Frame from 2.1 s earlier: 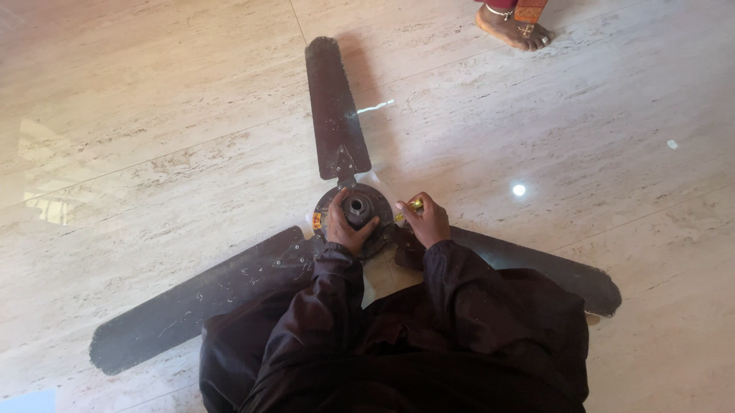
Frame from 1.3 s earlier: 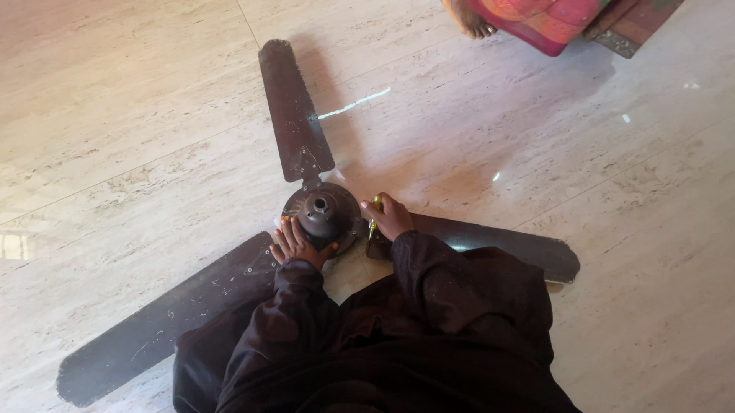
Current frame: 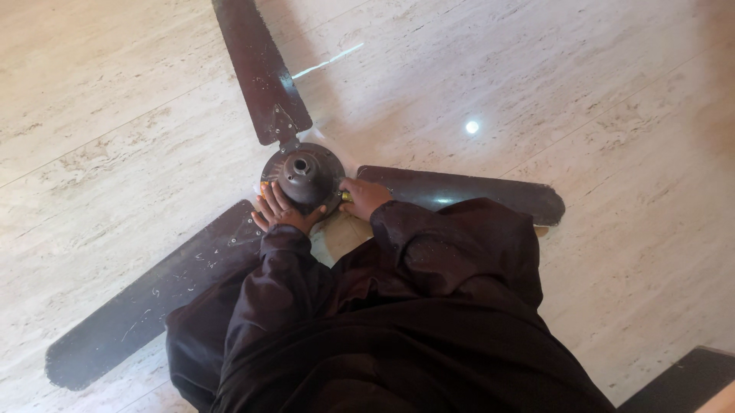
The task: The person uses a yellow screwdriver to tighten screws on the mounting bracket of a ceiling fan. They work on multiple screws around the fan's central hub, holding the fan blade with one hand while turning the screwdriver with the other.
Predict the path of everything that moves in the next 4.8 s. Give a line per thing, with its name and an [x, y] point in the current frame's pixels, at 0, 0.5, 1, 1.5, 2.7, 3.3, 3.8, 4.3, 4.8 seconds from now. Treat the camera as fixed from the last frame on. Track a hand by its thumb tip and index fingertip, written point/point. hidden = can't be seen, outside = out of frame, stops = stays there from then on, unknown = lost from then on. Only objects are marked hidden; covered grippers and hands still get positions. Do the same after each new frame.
yellow screwdriver: [346, 196] [370, 176] [373, 190] [369, 184] [371, 188] [365, 189] [364, 189] [371, 188] [363, 194]
left hand: [334, 203]/[267, 172] [303, 246]/[267, 209] [365, 266]/[353, 235] [353, 237]/[352, 235] [345, 240]/[369, 241] [347, 236]/[369, 239] [362, 236]/[378, 240] stops
right hand: [330, 205]/[332, 181] [360, 180]/[363, 169] [365, 186]/[371, 175] [374, 177]/[377, 165] [374, 182]/[379, 167] [368, 186]/[372, 171] [366, 191]/[368, 174] [363, 195]/[375, 174] [362, 200]/[362, 185]

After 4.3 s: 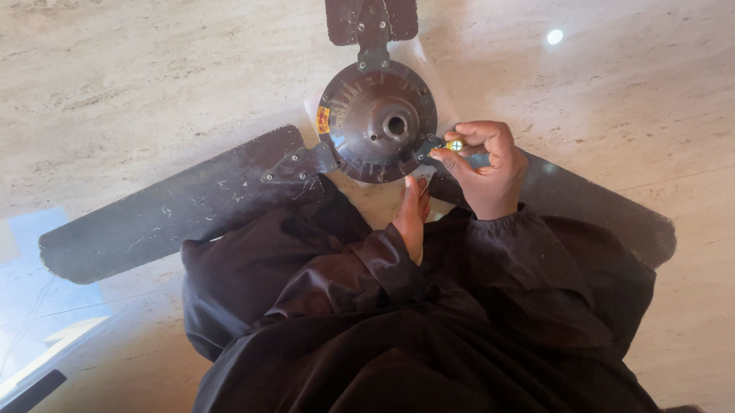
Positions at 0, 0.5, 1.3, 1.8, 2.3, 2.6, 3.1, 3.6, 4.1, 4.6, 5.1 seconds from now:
left hand: [406, 179]/[421, 176] [412, 179]/[424, 177] [409, 176]/[416, 168] [407, 177]/[417, 170] [409, 176]/[417, 167] [410, 176]/[418, 167] [411, 178]/[419, 168] [412, 176]/[420, 167] [412, 176]/[420, 169] [411, 177]/[425, 168] [409, 170]/[419, 158]
right hand: [436, 151]/[464, 130] [433, 157]/[442, 140] [447, 160]/[444, 141] [447, 161]/[442, 142] [464, 140]/[458, 118] [442, 153]/[456, 142] [457, 147]/[451, 128] [453, 149]/[463, 125] [452, 148]/[464, 134] [458, 149]/[459, 133] [450, 153]/[465, 134]

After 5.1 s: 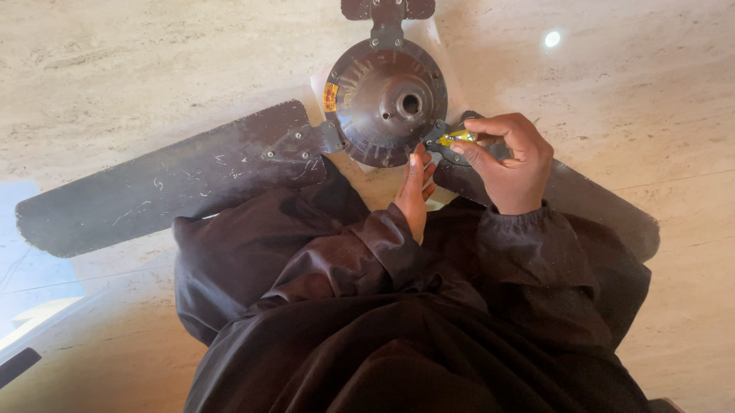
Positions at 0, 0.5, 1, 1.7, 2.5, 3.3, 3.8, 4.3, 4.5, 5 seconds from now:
right hand: [455, 142]/[472, 124] [464, 146]/[462, 126] [456, 146]/[463, 131] [455, 147]/[467, 133] [463, 141]/[472, 119] [455, 136]/[456, 113] [455, 139]/[463, 119] [452, 141]/[465, 125] [463, 140]/[463, 126] [461, 140]/[466, 120]

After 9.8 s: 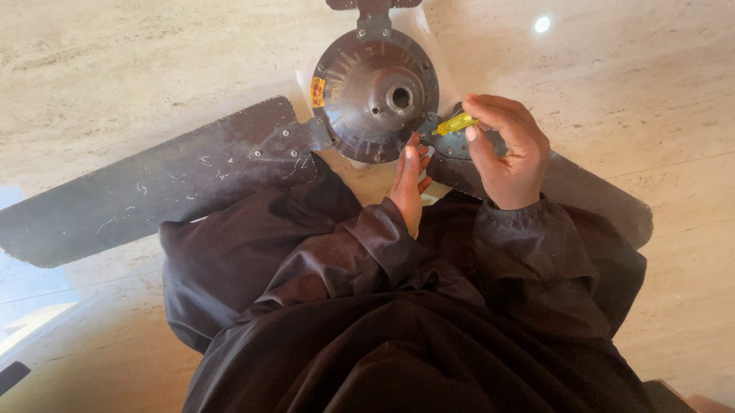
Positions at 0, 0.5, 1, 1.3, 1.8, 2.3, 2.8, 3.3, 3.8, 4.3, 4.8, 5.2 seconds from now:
yellow screwdriver: [452, 124] [469, 120] [475, 104] [474, 104] [468, 106] [466, 111] [457, 116] stops
right hand: [468, 128]/[469, 104] [488, 119]/[500, 100] [492, 103]/[506, 82] [491, 104]/[501, 84] [482, 108]/[491, 88] [480, 115]/[489, 94] [471, 121]/[474, 100] [458, 118]/[465, 98] [461, 112]/[471, 95] [465, 113]/[479, 94] [469, 120]/[466, 94] [466, 117]/[471, 97]

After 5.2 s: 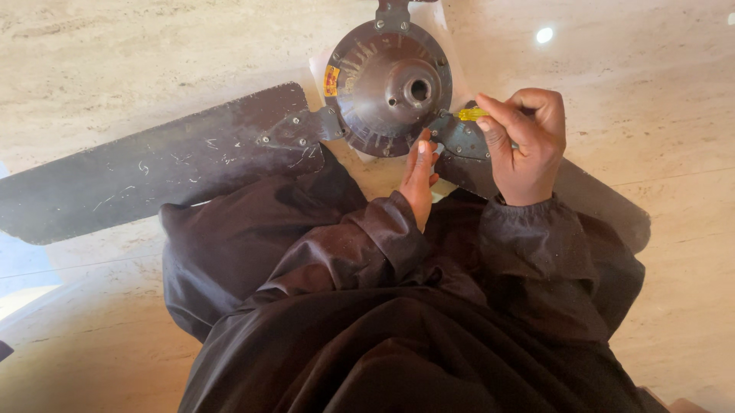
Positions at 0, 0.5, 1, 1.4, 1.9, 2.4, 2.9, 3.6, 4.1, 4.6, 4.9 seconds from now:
right hand: [475, 117]/[482, 96] [496, 106]/[494, 88] [487, 111]/[501, 105] [473, 113]/[490, 106] [483, 113]/[488, 103] [486, 112]/[491, 100] [481, 110]/[496, 101] [488, 112]/[501, 101] [483, 111]/[496, 106] [485, 111]/[500, 105] [499, 118]/[501, 101]

